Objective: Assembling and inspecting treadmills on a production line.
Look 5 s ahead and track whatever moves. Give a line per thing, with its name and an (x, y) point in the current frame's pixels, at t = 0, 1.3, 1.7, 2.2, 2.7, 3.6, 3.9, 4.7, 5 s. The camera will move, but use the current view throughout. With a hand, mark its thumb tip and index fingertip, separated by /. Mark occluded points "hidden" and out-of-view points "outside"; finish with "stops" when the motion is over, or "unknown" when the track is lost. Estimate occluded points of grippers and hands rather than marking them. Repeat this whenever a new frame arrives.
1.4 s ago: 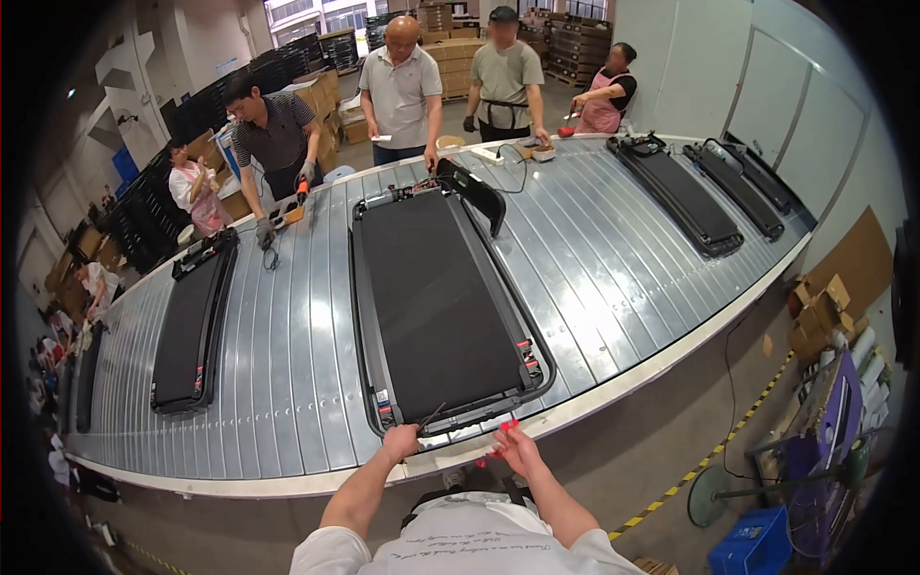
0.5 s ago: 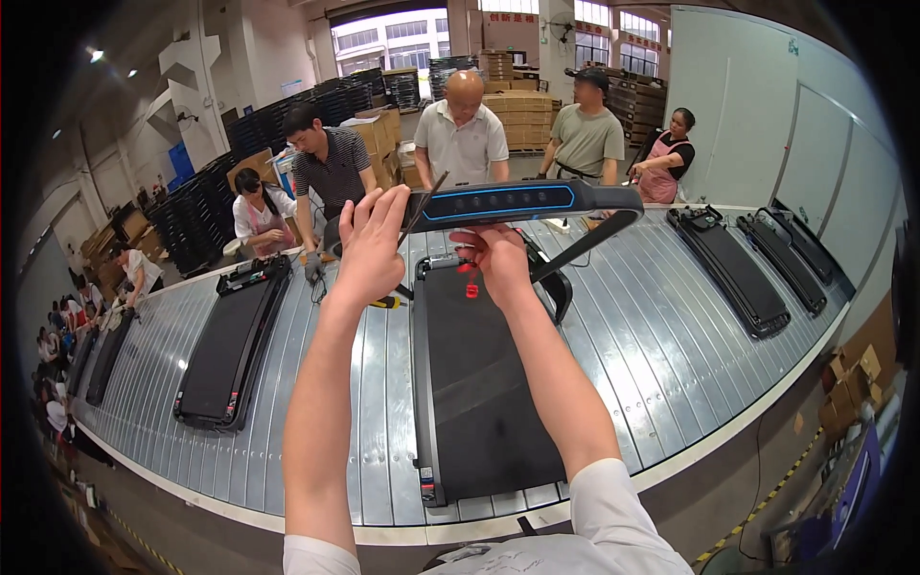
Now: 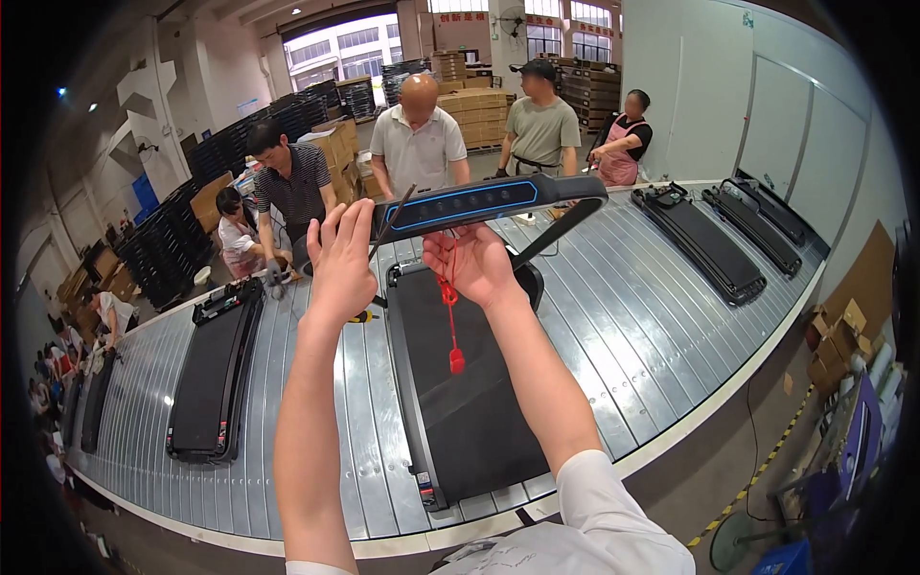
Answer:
black treadmill handlebar with blue-trimmed console: (460, 204) (411, 241) (453, 181) (453, 153) (434, 151) (451, 163) (391, 184) (507, 165) (507, 148)
red safety key with cord and clip: (450, 298) hidden (448, 211) stops
screwdriver with yellow and black handle: (367, 273) (497, 358) (571, 466) (587, 486) (567, 509) (588, 527) (589, 514) (604, 497) (608, 500)
left hand: (351, 265)/(368, 203) (434, 309)/(413, 250) (452, 202)/(447, 178) (445, 167)/(438, 154) (424, 163)/(416, 148) (438, 159)/(459, 139) (476, 176)/(494, 150) (516, 169)/(514, 151) (510, 154)/(516, 134)
right hand: (469, 216)/(439, 217) (488, 355)/(485, 333) (573, 464)/(573, 452) (583, 493)/(581, 482) (563, 520)/(564, 510) (584, 536)/(582, 529) (584, 521)/(583, 514) (604, 505)/(606, 495) (605, 511)/(604, 500)

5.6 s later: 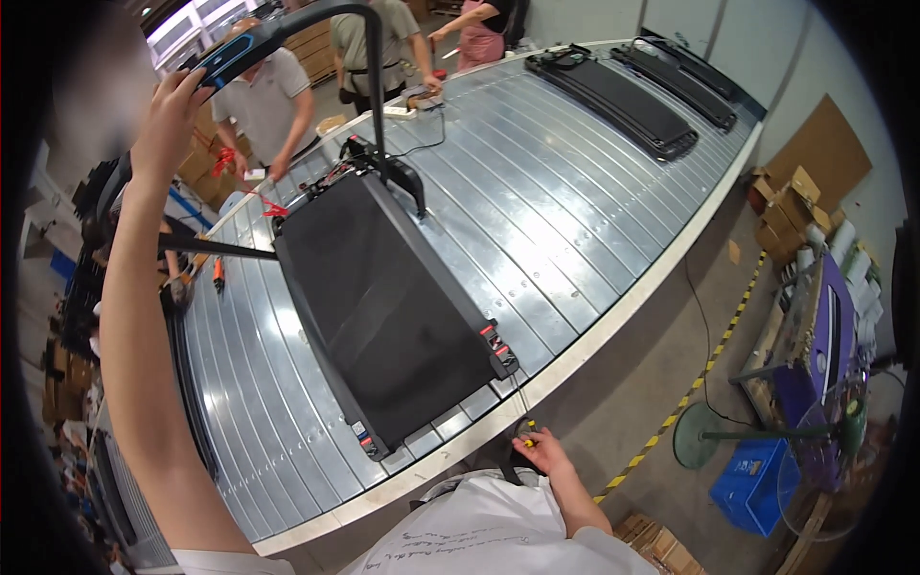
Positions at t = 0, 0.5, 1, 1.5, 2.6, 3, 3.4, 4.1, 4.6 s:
black treadmill handlebar with blue-trimmed console: (218, 63) (217, 38) (230, 27) (206, 43) (249, 33) (249, 39) (253, 49) (246, 35) (104, 215)
screwdriver with yellow and black handle: (530, 424) (552, 414) (560, 406) (552, 415) (551, 419) (559, 408) (557, 417) (549, 412) (487, 496)
left hand: (208, 82)/(203, 61) (205, 71)/(203, 50) (206, 72)/(204, 52) (195, 87)/(192, 63) (216, 71)/(233, 37) (213, 68)/(233, 36) (213, 84)/(231, 52) (209, 65)/(228, 29) (156, 152)/(150, 118)
right hand: (537, 432)/(544, 426) (565, 416)/(567, 412) (565, 424)/(584, 410) (549, 433)/(572, 423) (569, 418)/(557, 425) (559, 428)/(575, 410) (568, 421)/(571, 415) (564, 414)/(550, 418) (479, 503)/(478, 499)

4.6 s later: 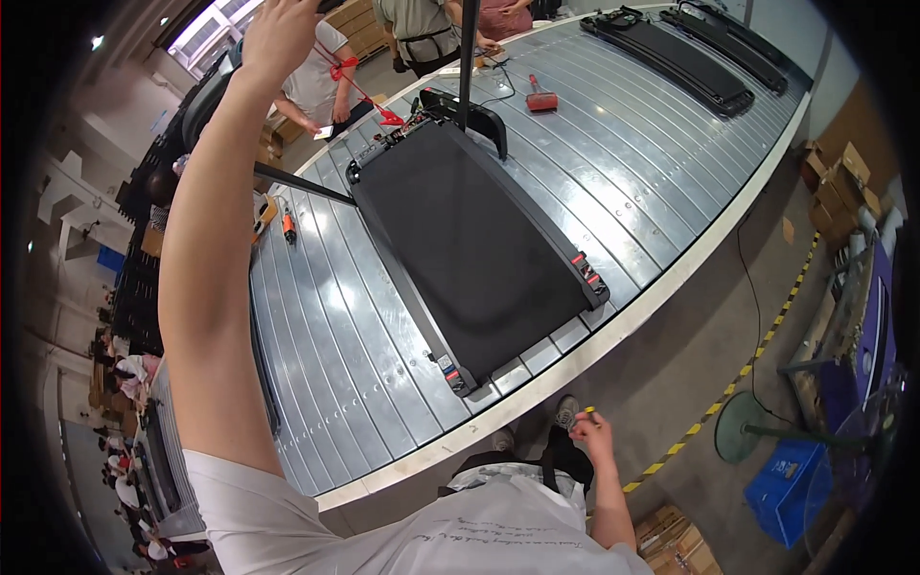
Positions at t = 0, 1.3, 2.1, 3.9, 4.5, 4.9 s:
black treadmill handlebar with blue-trimmed console: (295, 7) hidden (277, 25) stops
screwdriver with yellow and black handle: (589, 411) (493, 429) (506, 431) (500, 438) (484, 444) (504, 455)
left hand: (314, 11)/outside (470, 422)/(476, 423) (503, 412)/(511, 418) (497, 417)/(504, 422) (481, 419)/(486, 422) (490, 420)/(495, 426)
right hand: (581, 418)/(579, 416) (498, 437)/(502, 429) (528, 431)/(514, 430) (491, 434)/(486, 434) (491, 446)/(489, 441) (494, 453)/(493, 438)

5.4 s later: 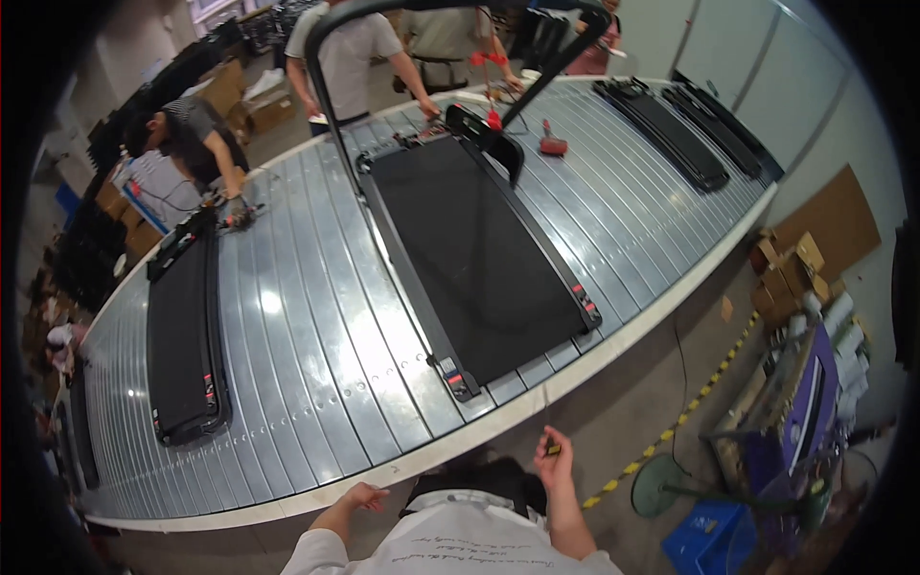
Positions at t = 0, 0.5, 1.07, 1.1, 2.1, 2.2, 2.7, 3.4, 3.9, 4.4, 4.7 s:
red safety key with cord and clip: (489, 66) (489, 66) (489, 66) (489, 66) (489, 66) (489, 66) (531, 71) (559, 445) (514, 509) (444, 549) (398, 558)
screwdriver with yellow and black handle: (549, 438) (626, 370) (645, 356) (646, 355) (646, 353) (636, 356) hidden hidden (473, 440) (461, 503) (416, 553)
left hand: (385, 488)/(383, 498) (459, 475)/(456, 486) (502, 476)/(496, 484) (500, 478)/(493, 485) (443, 398)/(440, 402) (449, 315)/(443, 313) (563, 32)/(562, 36) (557, 438)/(567, 443) (505, 518)/(501, 510) (447, 550)/(441, 545) (405, 557)/(388, 552)
right hand: (554, 437)/(547, 429) (620, 375)/(626, 366) (657, 350)/(650, 349) (658, 349)/(650, 348) (648, 364)/(645, 357) (643, 366)/(636, 358) (657, 350)/(652, 349) (632, 275)/(629, 283) (481, 429)/(466, 443) (431, 508)/(439, 515) (403, 562)/(405, 566)

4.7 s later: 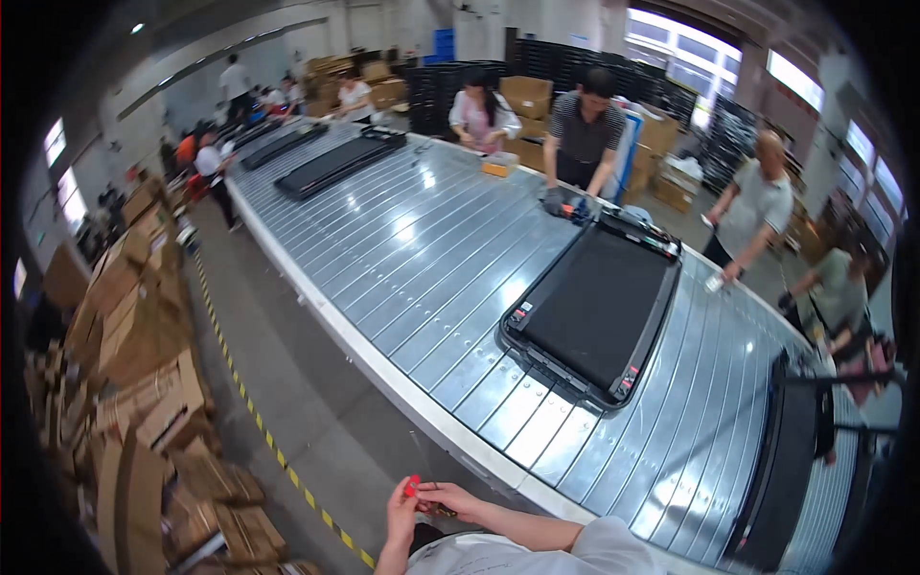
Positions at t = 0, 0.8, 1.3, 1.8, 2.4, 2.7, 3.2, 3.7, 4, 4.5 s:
black treadmill handlebar with blue-trimmed console: (553, 377) (553, 377) (553, 377) (558, 379) (552, 370) (520, 377) (585, 235) (639, 221) (650, 237) (659, 241)
red safety key with cord and clip: (411, 487) (521, 459) (551, 495) (521, 511) (518, 521) (504, 488) (530, 429) (616, 257) (607, 285) (617, 276)
screwdriver with yellow and black handle: (436, 500) (519, 476) (554, 507) (538, 507) (519, 506) (510, 506) (563, 440) (615, 279) (633, 287) (648, 291)
left hand: (416, 492)/(411, 477) (478, 460)/(481, 446) (502, 422)/(499, 417) (525, 409)/(534, 402) (537, 393)/(532, 382) (499, 405)/(495, 393) (520, 216)/(522, 212) (562, 185)/(561, 182) (579, 196)/(577, 194) (588, 198)/(586, 198)
right hand: (421, 492)/(414, 496) (522, 457)/(519, 455) (571, 491)/(563, 490) (530, 545)/(515, 542) (530, 527)/(524, 525) (517, 495)/(509, 494) (550, 426)/(540, 431) (633, 255)/(627, 255) (660, 257)/(645, 248) (678, 265)/(658, 251)

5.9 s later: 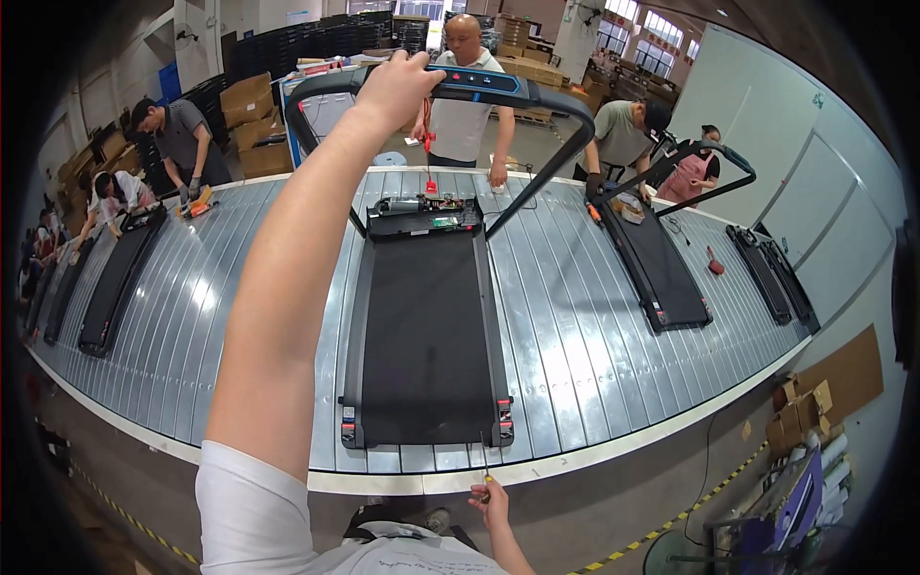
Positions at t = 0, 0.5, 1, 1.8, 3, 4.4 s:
black treadmill handlebar with blue-trimmed console: (460, 79) (446, 95) (413, 115) (446, 79) (431, 83) (617, 89)
screwdriver with yellow and black handle: (487, 479) (474, 494) (488, 501) (505, 498) (507, 505) (606, 452)
left hand: (421, 91)/(436, 77) (419, 107)/(424, 89) (424, 103)/(426, 92) (421, 90)/(426, 74) (409, 98)/(410, 84) (590, 100)/(623, 88)
right hand: (488, 485)/(481, 481) (477, 498)/(470, 496) (479, 504)/(481, 499) (500, 507)/(502, 503) (499, 516)/(501, 508) (610, 458)/(607, 453)

